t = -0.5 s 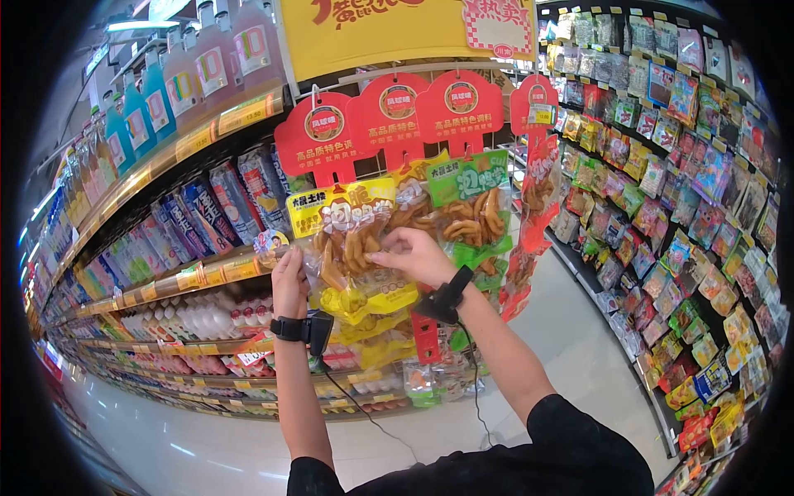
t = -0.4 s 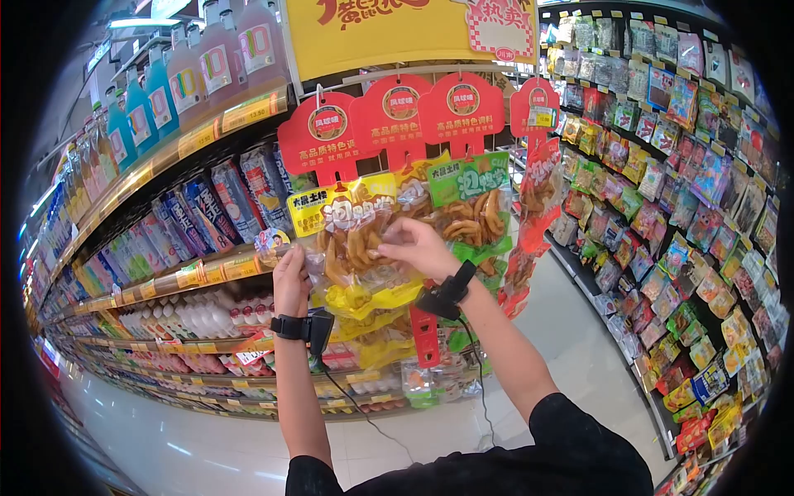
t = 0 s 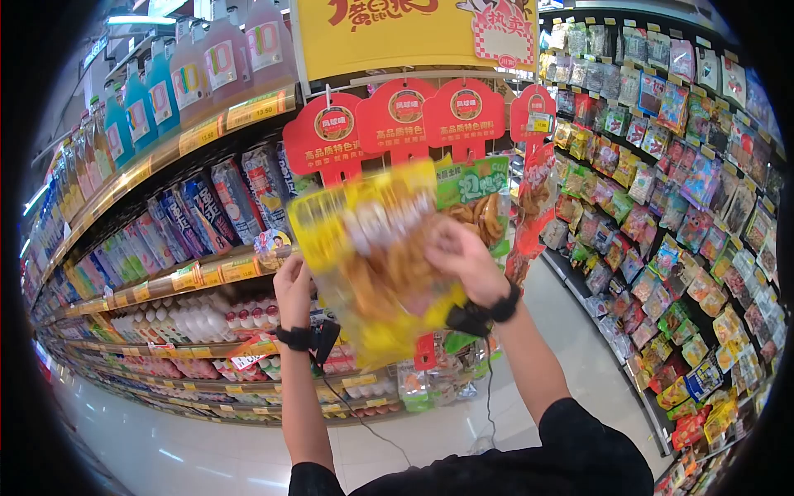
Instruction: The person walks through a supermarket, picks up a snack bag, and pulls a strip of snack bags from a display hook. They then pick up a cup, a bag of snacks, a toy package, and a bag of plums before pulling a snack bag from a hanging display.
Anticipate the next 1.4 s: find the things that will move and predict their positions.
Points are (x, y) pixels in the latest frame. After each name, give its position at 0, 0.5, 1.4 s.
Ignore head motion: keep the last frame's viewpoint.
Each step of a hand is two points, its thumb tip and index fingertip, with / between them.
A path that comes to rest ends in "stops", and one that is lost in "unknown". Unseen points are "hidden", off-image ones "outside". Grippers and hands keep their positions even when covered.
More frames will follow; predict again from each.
yellow snack bag: (378, 258) (425, 404) (464, 367)
left hand: (307, 256)/(314, 256) (394, 390)/(391, 383) (426, 298)/(415, 283)
right hand: (427, 254)/(431, 243) (446, 403)/(447, 397) (466, 362)/(456, 355)

